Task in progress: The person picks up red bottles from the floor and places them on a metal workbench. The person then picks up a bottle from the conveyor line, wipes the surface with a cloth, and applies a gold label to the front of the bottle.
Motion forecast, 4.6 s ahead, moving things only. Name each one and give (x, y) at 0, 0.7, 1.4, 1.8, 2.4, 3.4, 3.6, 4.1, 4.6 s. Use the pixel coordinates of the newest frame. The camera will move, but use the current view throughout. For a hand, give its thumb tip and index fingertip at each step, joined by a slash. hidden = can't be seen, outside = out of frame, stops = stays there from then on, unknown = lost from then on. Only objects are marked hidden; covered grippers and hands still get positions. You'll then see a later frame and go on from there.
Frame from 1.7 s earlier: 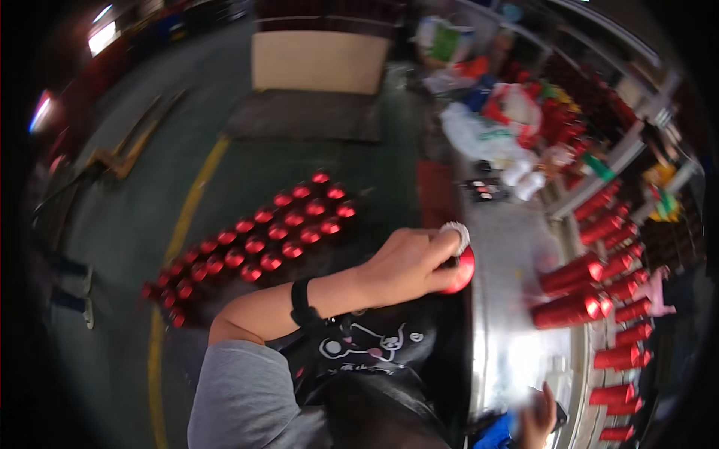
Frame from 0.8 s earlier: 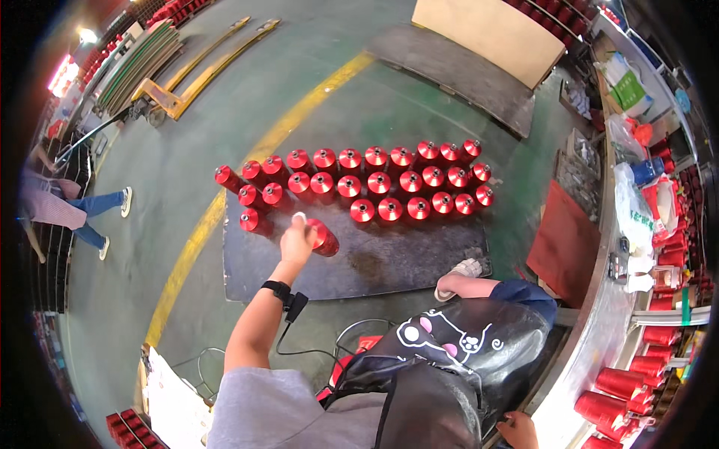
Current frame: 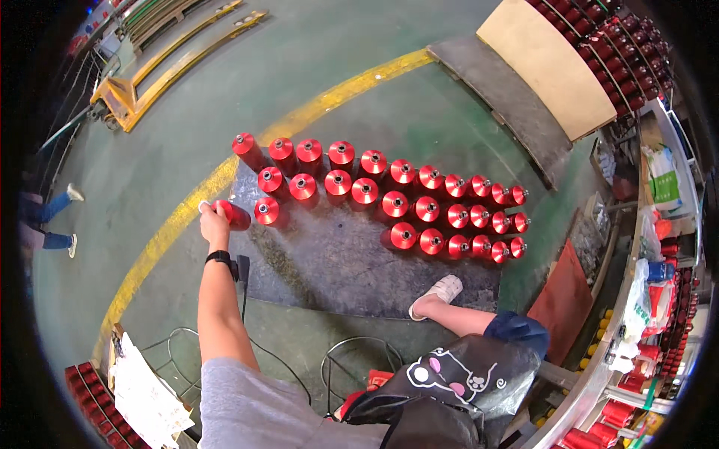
red metallic bottle: (231, 216) (240, 178) (238, 170) (242, 178) hidden hidden hidden hidden hidden
left hand: (220, 203)/(210, 207) (227, 171)/(219, 174) (259, 179)/(247, 174) (373, 243)/(371, 235) (455, 338)/(449, 325) (495, 385)/(508, 376) (490, 413)/(503, 407) (522, 426)/(525, 422) outside

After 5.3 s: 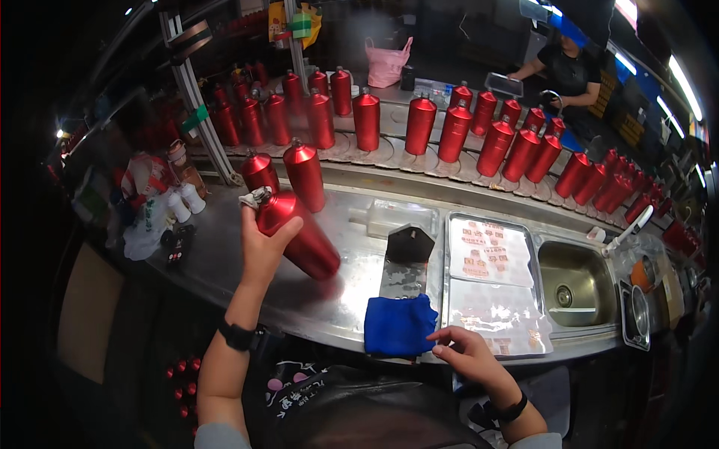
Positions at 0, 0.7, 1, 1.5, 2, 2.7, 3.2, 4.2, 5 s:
red metallic bottle: (298, 235) (421, 327) (414, 324) (399, 320) (393, 329) (415, 341) stops
left hand: (296, 219)/(272, 191) (443, 294)/(417, 278) (436, 287)/(414, 277) (414, 284)/(414, 264) (400, 296)/(373, 255) (302, 272)/(291, 254) (288, 267)/(282, 250) (301, 260)/(300, 247) (278, 263)/(278, 255)
right hand: (433, 351)/(429, 338) (434, 375)/(453, 310) (434, 373)/(442, 310) (424, 365)/(426, 304) (480, 163)/(504, 145) (492, 140)/(514, 139) (509, 147)/(531, 146) (429, 125)/(448, 105) (445, 131)/(469, 127)

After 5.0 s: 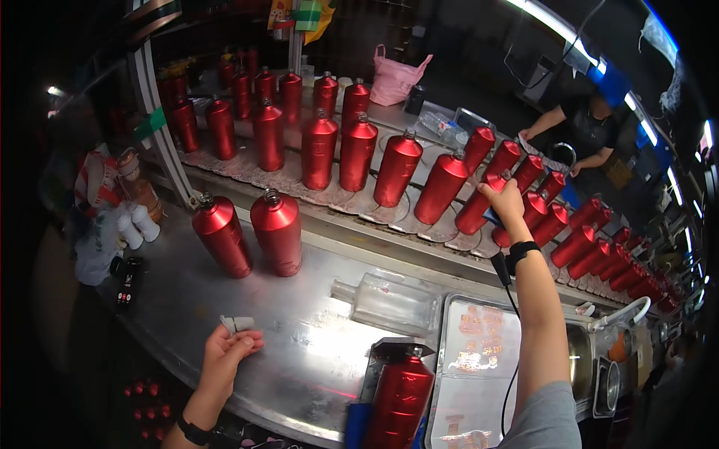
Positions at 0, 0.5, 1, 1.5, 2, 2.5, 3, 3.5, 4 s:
red metallic bottle: (481, 204) (442, 238) (219, 308) (162, 267) (160, 250) (154, 239) stops
red metallic bottle: hidden hidden hidden hidden (536, 239) (494, 226) (359, 184) (363, 169) (392, 175)
left hand: (248, 338)/(249, 323) (345, 334)/(320, 263) (241, 325)/(183, 266) (168, 255)/(129, 240) (163, 249)/(128, 233) (146, 259)/(116, 233) (197, 282)/(175, 238) (185, 298)/(170, 264) (193, 302)/(183, 271)
right hand: (482, 187)/(508, 187) (444, 261)/(472, 197) (508, 189)/(537, 176) (526, 200)/(549, 207) (545, 216)/(566, 223) (501, 209)/(524, 196) (339, 172)/(378, 150) (344, 154)/(377, 143) (382, 159)/(419, 143)

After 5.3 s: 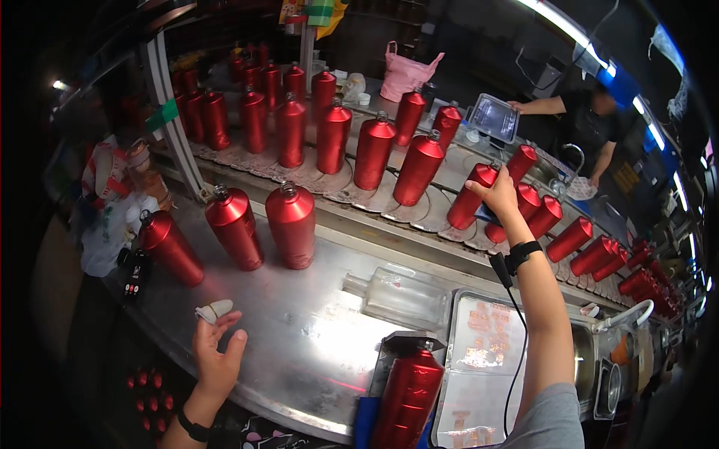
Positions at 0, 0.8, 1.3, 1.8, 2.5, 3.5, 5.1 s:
red metallic bottle: hidden hidden hidden (480, 203) (356, 249) (193, 285) (196, 250)
left hand: (241, 334)/(227, 305) (223, 361)/(217, 311) (92, 409)/(114, 343) unknown
right hand: (471, 183)/(503, 168) (419, 153)/(456, 148) (447, 162)/(480, 161) (476, 181)/(507, 178) (339, 271)/(351, 195) (448, 161)/(475, 163) (535, 192)/(556, 198)

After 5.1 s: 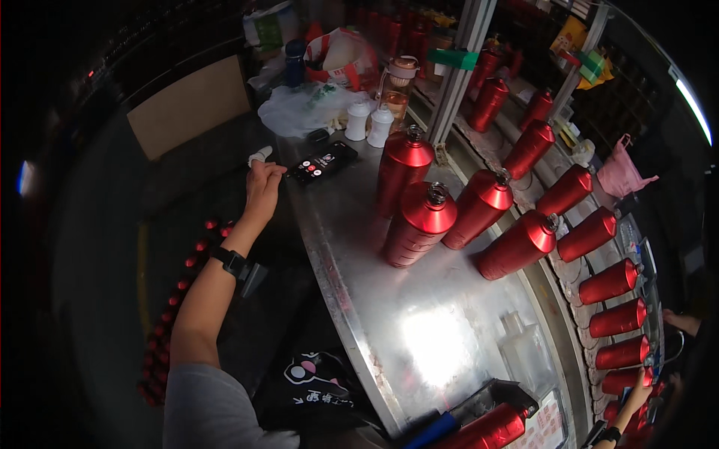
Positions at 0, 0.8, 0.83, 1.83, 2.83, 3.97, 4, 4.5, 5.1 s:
red metallic bottle: (418, 226) (418, 226) (418, 226) (394, 188) (379, 189) stops
red metallic bottle: (624, 381) (501, 294) (489, 292) (431, 218) stops
left hand: (278, 170)/(275, 167) (379, 208)/(359, 149) (392, 210)/(369, 143) (376, 186)/(360, 134) (294, 169)/(294, 156) (295, 169)/(297, 155) (294, 169)/(296, 155) (293, 167)/(292, 151) (311, 151)/(311, 141)
right hand: (644, 370)/(647, 384) (487, 303)/(536, 239) (471, 299)/(519, 236) (399, 197)/(442, 171) (647, 417)/(657, 399) (613, 430)/(623, 420) (612, 430)/(622, 420) (605, 425)/(611, 418) (594, 429)/(598, 428)

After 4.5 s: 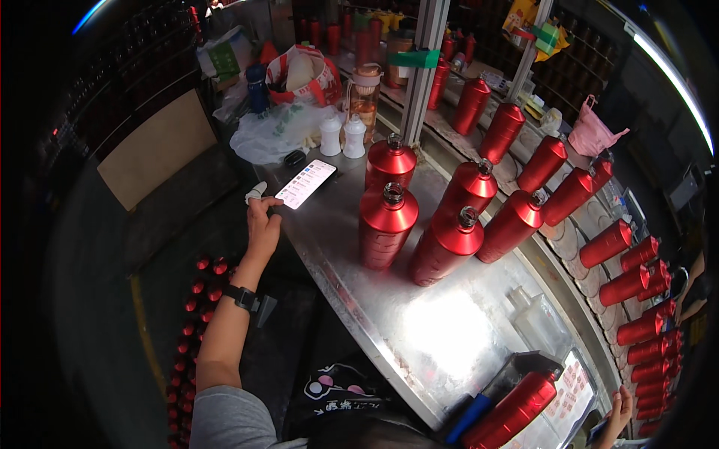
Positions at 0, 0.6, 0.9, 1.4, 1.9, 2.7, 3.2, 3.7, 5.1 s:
red metallic bottle: (511, 412) (511, 412) (511, 412) (511, 412) (511, 412) (511, 412) (511, 412) (511, 412) (484, 389)
left hand: (275, 217)/(269, 198) (288, 188)/(285, 176) (294, 183)/(291, 173) (290, 184)/(285, 176) (291, 189)/(287, 176) (297, 187)/(294, 177) (296, 186)/(293, 171) (300, 206)/(285, 184) (521, 421)/(537, 376)
right hand: (618, 396)/(621, 389) (609, 398)/(612, 395) (609, 399)/(613, 393) (606, 397)/(611, 390) (605, 400)/(610, 393) (604, 394)/(608, 386) (604, 393)/(609, 385) (602, 399)/(606, 393) (524, 422)/(544, 399)

